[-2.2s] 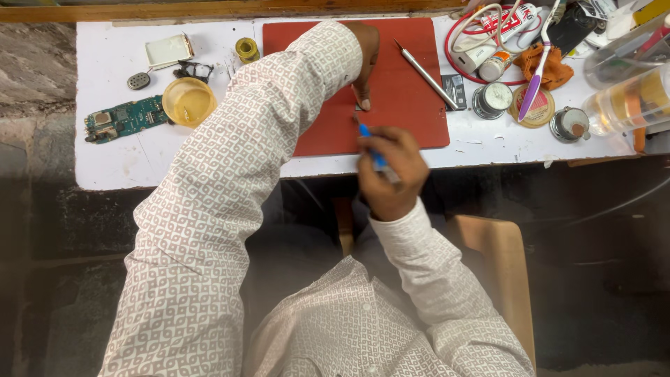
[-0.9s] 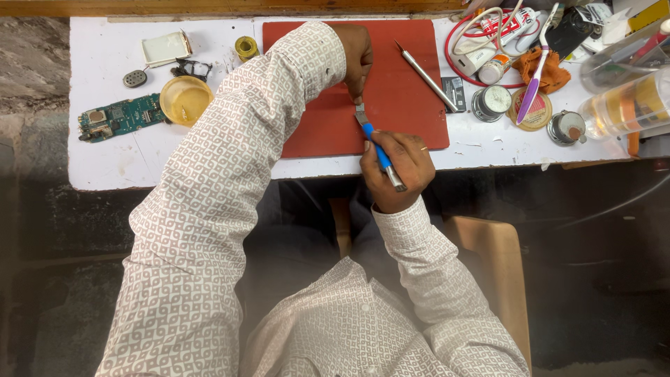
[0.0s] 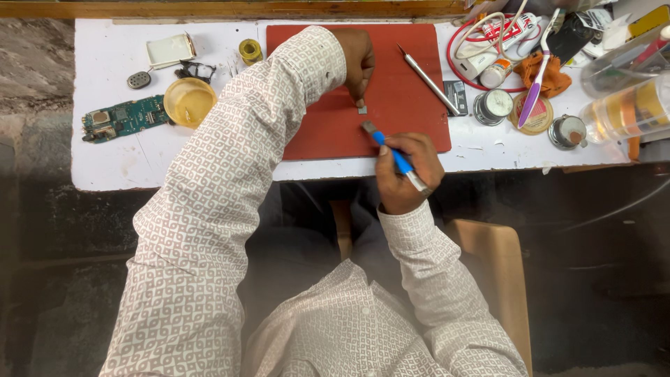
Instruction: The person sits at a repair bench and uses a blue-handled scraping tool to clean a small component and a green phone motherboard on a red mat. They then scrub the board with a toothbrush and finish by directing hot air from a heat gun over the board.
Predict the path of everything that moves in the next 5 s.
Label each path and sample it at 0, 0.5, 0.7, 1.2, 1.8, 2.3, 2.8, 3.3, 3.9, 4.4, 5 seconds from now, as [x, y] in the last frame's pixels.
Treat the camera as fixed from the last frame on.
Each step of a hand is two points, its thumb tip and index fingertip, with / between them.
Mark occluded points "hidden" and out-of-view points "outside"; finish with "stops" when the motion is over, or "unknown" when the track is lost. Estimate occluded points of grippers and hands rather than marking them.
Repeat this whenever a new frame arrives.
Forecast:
blue-handled double-ended brush tool: [395, 156] [443, 104] [473, 89] [403, 9] outside outside outside outside outside outside outside
left hand: [356, 106]/[353, 92] [371, 68]/[364, 63] [369, 58]/[367, 56] [343, 18]/outside [349, 16]/outside outside outside outside outside [324, 15]/outside [311, 10]/outside
right hand: [387, 145]/[393, 139] [441, 105]/[443, 92] [474, 85]/[466, 79] [397, 7]/outside outside outside outside outside outside outside outside

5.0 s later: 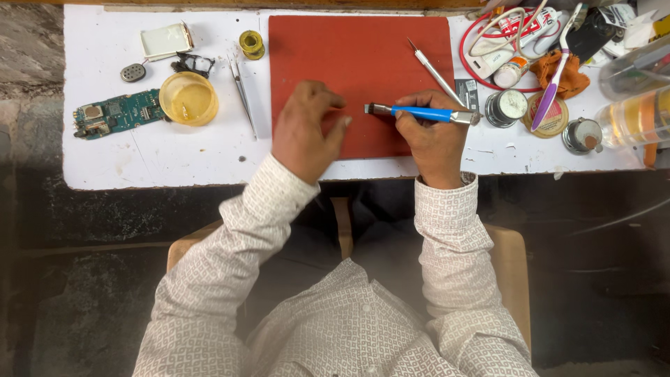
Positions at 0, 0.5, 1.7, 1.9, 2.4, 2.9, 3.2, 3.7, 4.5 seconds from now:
blue-handled double-ended brush tool: [424, 113] [418, 114] [415, 130] [422, 133] [430, 144] [437, 162] [438, 165] [403, 190] [424, 184]
left hand: [350, 123]/[344, 108] [349, 111]/[337, 120] [356, 127]/[343, 135] [358, 129]/[346, 137] [366, 139]/[355, 146] [379, 145]/[366, 149] [379, 142]/[370, 132] [381, 150]/[371, 138] [395, 149]/[387, 138]
right hand: [400, 110]/[402, 104] [392, 114]/[393, 109] [396, 128]/[400, 124] [398, 130]/[402, 126] [407, 142]/[410, 139] [418, 154]/[422, 153] [417, 156]/[425, 153] [391, 179]/[397, 173] [415, 177]/[417, 172]

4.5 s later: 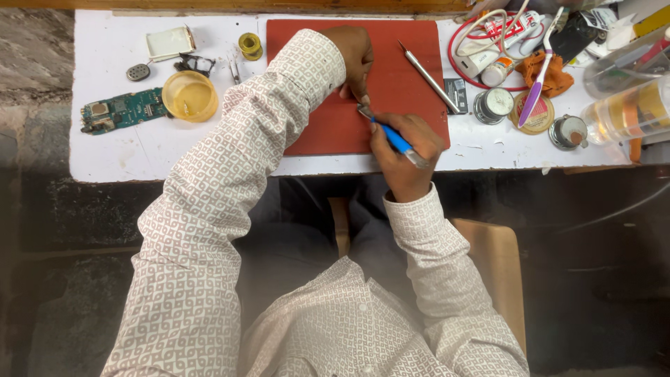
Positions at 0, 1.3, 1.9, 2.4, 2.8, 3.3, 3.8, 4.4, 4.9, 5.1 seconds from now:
blue-handled double-ended brush tool: [393, 136] [465, 148] [470, 149] [475, 153] [473, 155] [474, 157] [481, 162] [487, 164] [505, 182] [506, 182]
small square gray chip: [361, 108] [361, 108] [378, 103] [419, 93] [419, 93] [419, 95] [442, 116] stops
green phone motherboard: [125, 110] [125, 110] [125, 110] [125, 110] [125, 110] [125, 110] [125, 110] [125, 110] [275, 163] [270, 166]
left hand: [361, 104]/[350, 89] [407, 114]/[400, 110] [413, 117]/[410, 115] [417, 92]/[415, 89] [417, 93]/[416, 89] [416, 93]/[410, 90] [432, 125]/[426, 123] [327, 183]/[319, 176] [273, 178]/[257, 158] [273, 184]/[256, 161]
right hand: [380, 127]/[382, 118] [451, 137]/[455, 133] [460, 137]/[463, 134] [463, 142]/[468, 138] [463, 145]/[468, 141] [464, 145]/[468, 142] [471, 150]/[475, 147] [487, 159]/[493, 153] [507, 178]/[505, 167] [507, 179]/[505, 170]

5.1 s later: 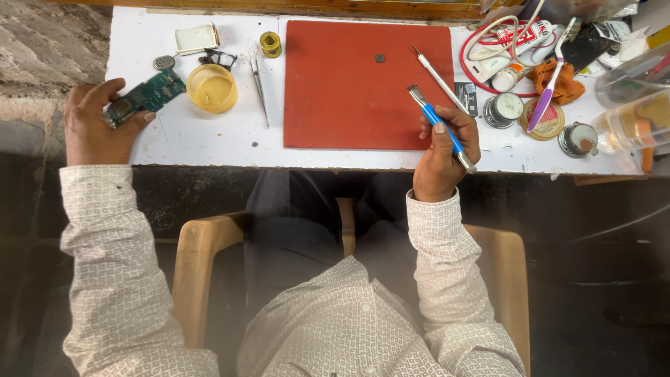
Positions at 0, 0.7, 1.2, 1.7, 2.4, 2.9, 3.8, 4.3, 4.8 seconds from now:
blue-handled double-ended brush tool: [442, 129] [459, 132] [495, 139] [468, 144] [418, 123] [440, 131] [415, 146] [413, 138] [422, 137]
green phone motherboard: [144, 98] [200, 102] [363, 116] [359, 121] [361, 119] [362, 120] [362, 123] [372, 122] [379, 120]
left hand: [150, 122]/[123, 89] [197, 116]/[186, 83] [353, 111]/[356, 81] [336, 134]/[330, 95] [332, 132]/[324, 94] [335, 133]/[332, 89] [336, 138]/[335, 94] [344, 136]/[346, 85] [356, 131]/[362, 86]
right hand: [441, 122]/[442, 112] [454, 127]/[465, 113] [523, 138]/[493, 126] [494, 137]/[456, 122] [415, 122]/[429, 90] [418, 130]/[419, 108] [390, 131]/[400, 121] [381, 125]/[390, 115] [397, 123]/[404, 114]

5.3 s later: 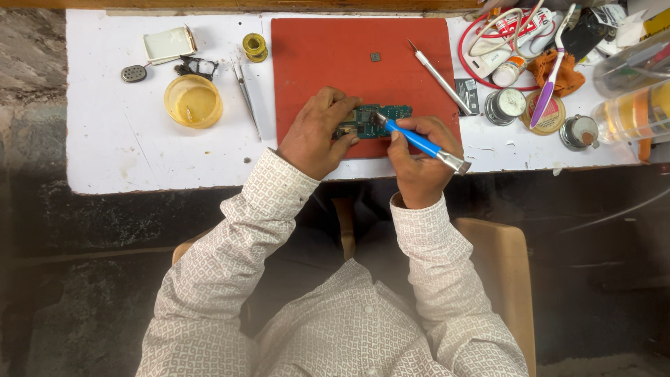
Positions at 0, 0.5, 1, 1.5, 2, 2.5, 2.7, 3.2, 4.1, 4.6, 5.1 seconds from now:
blue-handled double-ended brush tool: [420, 142] [430, 143] [438, 143] [451, 148] [458, 151] [452, 154] [442, 158] [440, 164] [451, 168] [460, 169] [471, 166]
green phone motherboard: [371, 121] [382, 121] [392, 123] [400, 124] [402, 128] [404, 129] [403, 132] [405, 141] [412, 144] [421, 145] [431, 142]
left hand: [354, 141]/[358, 100] [367, 140]/[371, 100] [377, 141]/[383, 102] [384, 143]/[390, 106] [388, 145]/[393, 108] [389, 147]/[394, 112] [388, 149]/[394, 115] [391, 157]/[397, 125] [397, 159]/[404, 129] [405, 161]/[412, 129] [414, 158]/[422, 128]
right hand: [391, 131]/[396, 124] [403, 134]/[408, 125] [413, 134]/[418, 126] [429, 137]/[435, 131] [438, 137]/[446, 134] [428, 143]/[434, 138] [423, 145]/[427, 139] [423, 152]/[429, 145] [429, 158]/[434, 151] [437, 157]/[443, 152] [448, 155]/[454, 150]

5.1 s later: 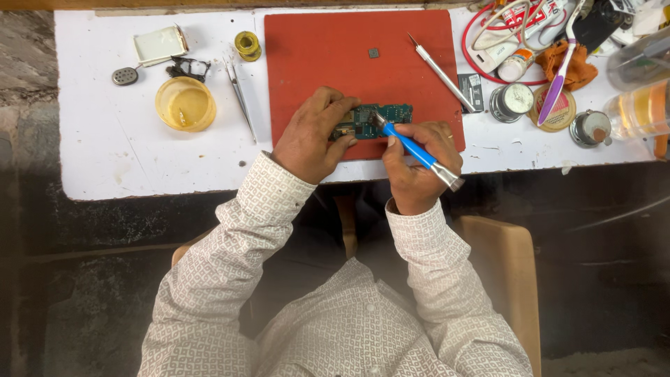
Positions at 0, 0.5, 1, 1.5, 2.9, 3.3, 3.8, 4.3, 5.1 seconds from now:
blue-handled double-ended brush tool: [417, 151] [430, 150] [427, 153] [444, 148] [436, 144] [423, 150] [430, 151] [440, 148] [442, 148]
green phone motherboard: [370, 121] [375, 119] [379, 119] [383, 117] [387, 119] [388, 121] [391, 120] stops
left hand: [351, 143]/[355, 102] [357, 140]/[361, 99] [362, 139]/[366, 99] [366, 136]/[370, 96] [370, 139]/[375, 99] [372, 140]/[377, 100] [374, 140]/[380, 100] [377, 140]/[383, 100] [380, 140]/[385, 101]
right hand: [387, 137]/[393, 129] [401, 134]/[409, 129] [402, 135]/[408, 132] [421, 130]/[431, 127] [409, 130]/[415, 123] [407, 134]/[413, 128] [411, 133]/[417, 127] [413, 134]/[421, 126] [415, 133]/[423, 126]

